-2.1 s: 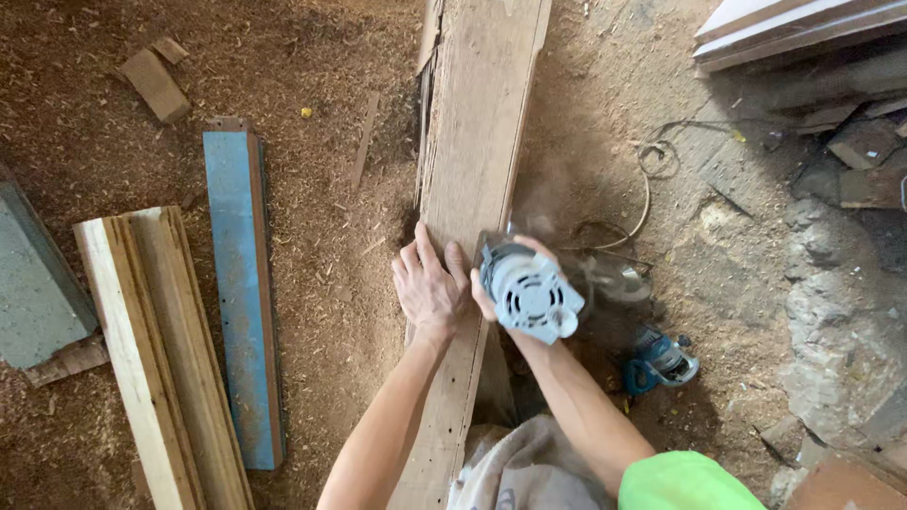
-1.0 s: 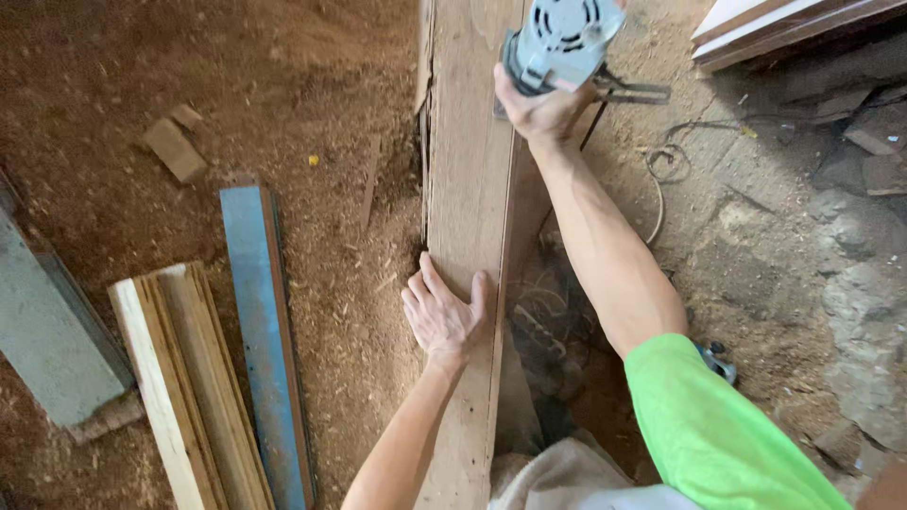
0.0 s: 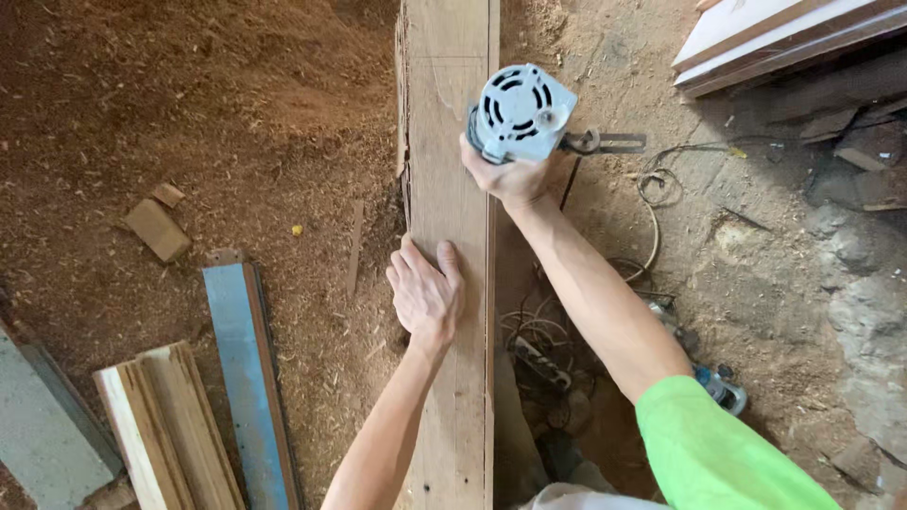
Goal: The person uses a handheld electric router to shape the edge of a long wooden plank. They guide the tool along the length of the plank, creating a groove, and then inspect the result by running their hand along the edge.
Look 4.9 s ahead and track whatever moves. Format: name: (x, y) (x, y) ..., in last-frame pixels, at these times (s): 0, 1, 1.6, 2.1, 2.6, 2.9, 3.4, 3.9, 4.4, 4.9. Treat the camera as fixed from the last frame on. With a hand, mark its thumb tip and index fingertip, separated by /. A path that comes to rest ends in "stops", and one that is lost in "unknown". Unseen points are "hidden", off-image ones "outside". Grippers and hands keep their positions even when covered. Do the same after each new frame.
gray handheld electric router: (519, 116) outside (505, 249) outside outside (522, 131) (494, 412) (510, 371) (526, 291) (525, 187)
left hand: (445, 239)/(404, 233) (449, 228)/(402, 227) (440, 228)/(403, 224) (486, 240)/(407, 223) (454, 217)/(404, 220) (440, 192)/(395, 186) (427, 401)/(397, 382) (438, 393)/(401, 375) (442, 390)/(403, 372) (450, 384)/(405, 368)
right hand: (464, 139)/(493, 106) outside (460, 249)/(488, 212) outside outside (467, 168)/(495, 127) (461, 416)/(469, 380) (467, 357)/(480, 327) (467, 295)/(478, 269) (475, 216)/(507, 184)

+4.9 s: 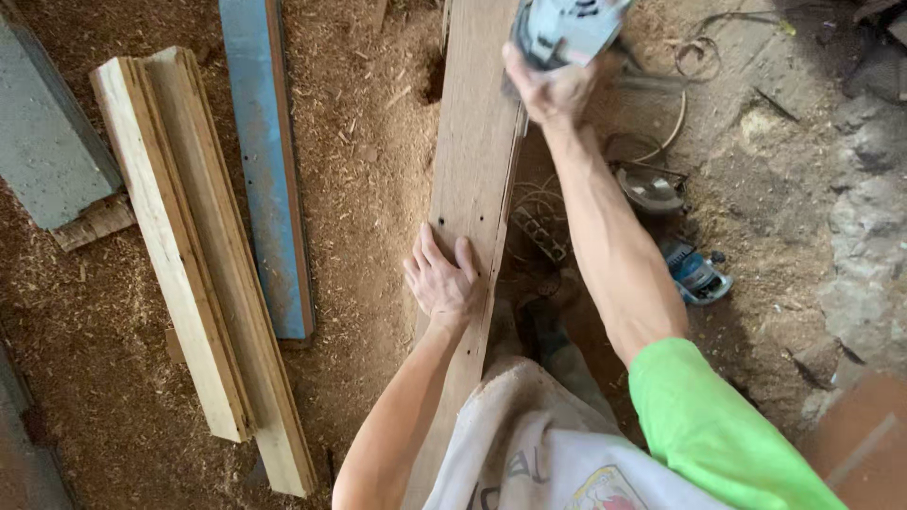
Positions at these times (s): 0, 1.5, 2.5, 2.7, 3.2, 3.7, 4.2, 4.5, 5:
gray handheld electric router: (567, 31) (553, 175) (532, 226) (511, 367) (527, 313) (545, 162) (516, 279) (499, 372) (493, 438)
left hand: (465, 244)/(421, 227) (475, 247)/(428, 229) (457, 213)/(421, 203) (469, 207)/(433, 201) (471, 194)/(432, 182) (463, 198)/(424, 181) (460, 461)/(413, 406) (452, 446)/(417, 411) (439, 440)/(419, 413)
right hand: (510, 63)/(548, 29) (497, 179)/(525, 144) (478, 248)/(499, 210) (460, 366)/(484, 328) (474, 297)/(505, 265) (486, 177)/(524, 146) (467, 313)/(509, 270) (456, 397)/(491, 357) (447, 434)/(463, 410)

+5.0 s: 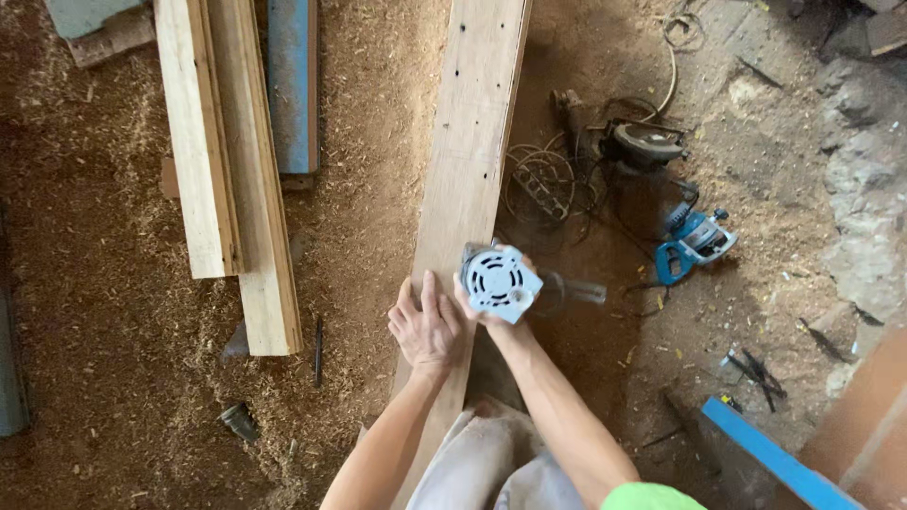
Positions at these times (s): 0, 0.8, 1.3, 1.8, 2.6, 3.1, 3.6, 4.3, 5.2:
gray handheld electric router: (499, 280) (528, 143) (524, 152) (488, 349) (501, 269) (503, 159) (514, 98) (594, 290) (515, 213)
long wooden plank: (456, 227) (456, 227) (456, 227) (456, 227) (456, 227) (456, 227) (424, 243) (443, 283) (431, 263)
left hand: (446, 298)/(428, 272) (451, 296)/(430, 269) (435, 294)/(425, 270) (418, 312)/(415, 297) (445, 307)/(419, 289) (445, 303)/(410, 285) (443, 347)/(395, 320) (476, 348)/(424, 298) (441, 325)/(420, 298)
right hand: (457, 279)/(473, 254) (480, 156)/(523, 124) (476, 182)/(521, 152) (448, 349)/(479, 308) (458, 259)/(490, 226) (455, 173)/(475, 141) (464, 138)/(498, 105) (546, 313)/(570, 287) (465, 219)/(486, 192)

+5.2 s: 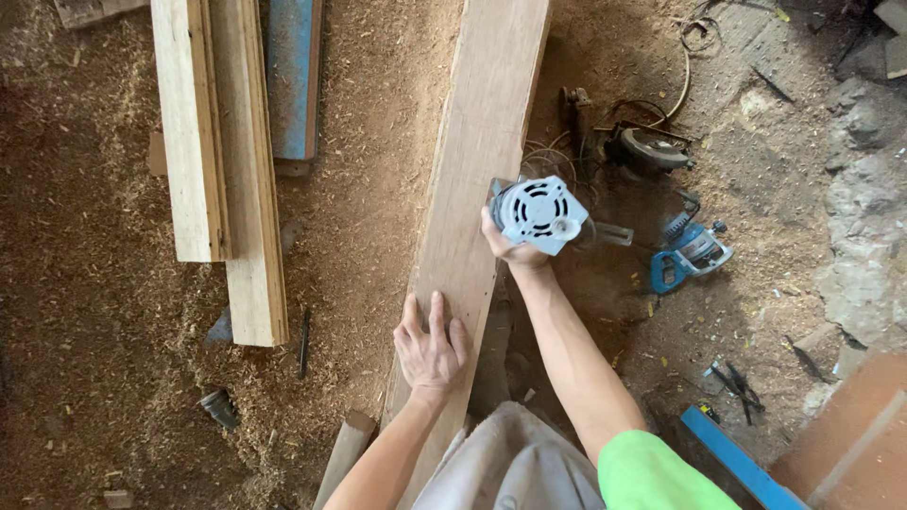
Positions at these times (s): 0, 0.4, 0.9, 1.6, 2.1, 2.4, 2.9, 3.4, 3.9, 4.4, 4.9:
gray handheld electric router: (537, 214) (558, 158) (569, 54) (513, 351) (531, 258) (537, 210) (533, 249) (499, 378) (507, 332) (536, 148) (518, 418)
left hand: (455, 322)/(436, 294) (459, 318)/(439, 289) (460, 322)/(439, 293) (444, 304)/(437, 289) (450, 301)/(439, 279) (454, 300)/(439, 278) (456, 297)/(440, 279) (455, 295)/(438, 280) (456, 296)/(440, 276) (455, 297)/(438, 280) (451, 352)/(436, 329)
right hand: (485, 216)/(508, 190) (501, 165)/(537, 136) (513, 84)/(564, 53) (460, 344)/(477, 316) (478, 251)/(501, 225) (485, 211)/(508, 182) (476, 268)/(500, 237) (449, 363)/(492, 327) (459, 315)/(498, 279) (482, 177)/(519, 142) (460, 419)/(486, 380)

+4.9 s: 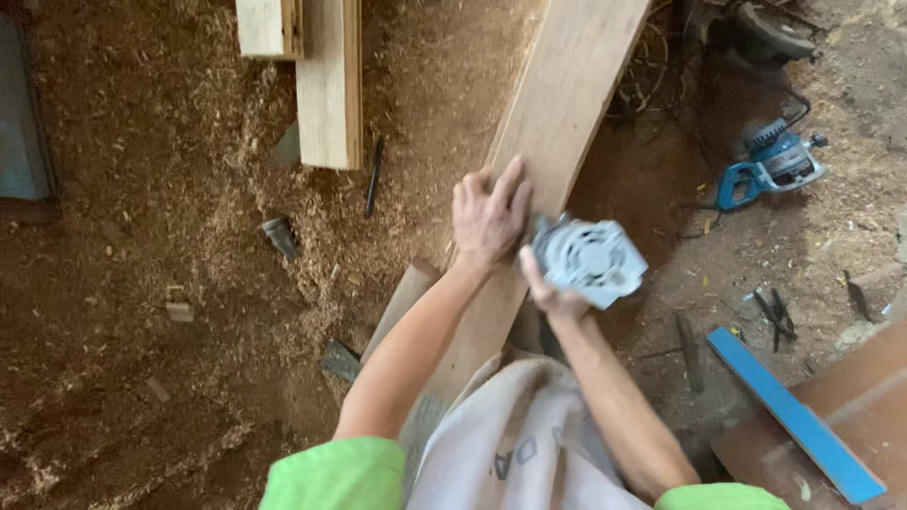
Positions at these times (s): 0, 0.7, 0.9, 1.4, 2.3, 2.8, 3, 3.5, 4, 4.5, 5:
gray handheld electric router: (587, 261) (566, 236) (574, 192) (620, 130) (556, 295) (580, 207) (606, 137) (526, 409) (532, 369) (555, 318) (542, 340)
left hand: (526, 187)/(516, 158) (499, 221)/(487, 194) (498, 217)/(482, 188) (513, 207)/(497, 179) (516, 194)/(500, 165) (517, 189)/(499, 160) (518, 190)/(499, 163) (550, 193)/(506, 142) (549, 197)/(516, 144) (539, 175)/(524, 145) (550, 184)/(502, 143)
right hand: (524, 258)/(557, 222) (520, 209)/(560, 184) (524, 163)/(567, 140) (540, 167)/(575, 145) (507, 274)/(560, 245) (519, 190)/(554, 163) (539, 160)/(576, 134) (488, 360)/(539, 352) (489, 340)/(552, 336) (504, 295)/(569, 286) (516, 314)/(576, 307)

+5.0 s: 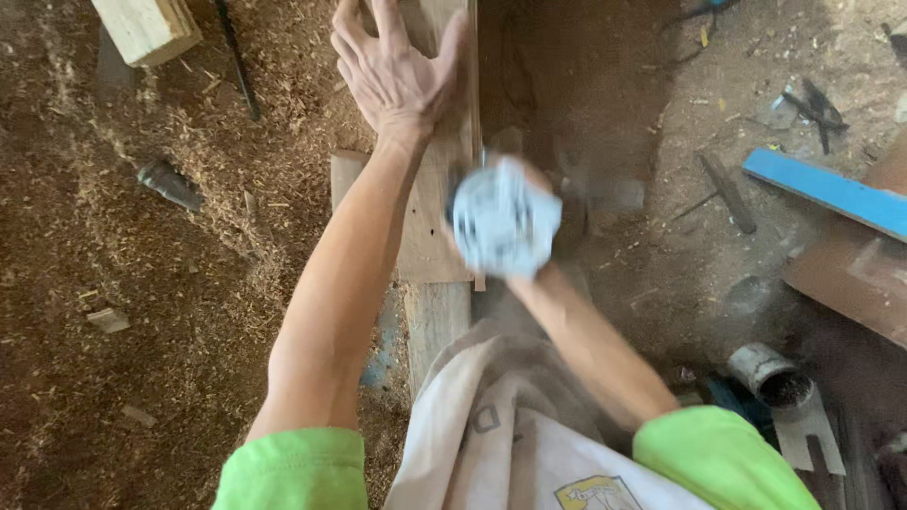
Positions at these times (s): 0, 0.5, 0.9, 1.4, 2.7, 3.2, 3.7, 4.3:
gray handheld electric router: (503, 220) (490, 343) (489, 297) (495, 177) (489, 50) outside outside outside
left hand: (458, 22)/outside (466, 59)/outside (458, 54)/outside (436, 4)/outside (419, 37)/(408, 21) (469, 49)/outside (461, 46)/outside outside
right hand: (465, 202)/(529, 159) (443, 318)/(500, 297) (438, 276)/(498, 252) (442, 212)/(506, 174) (440, 46)/outside outside outside outside

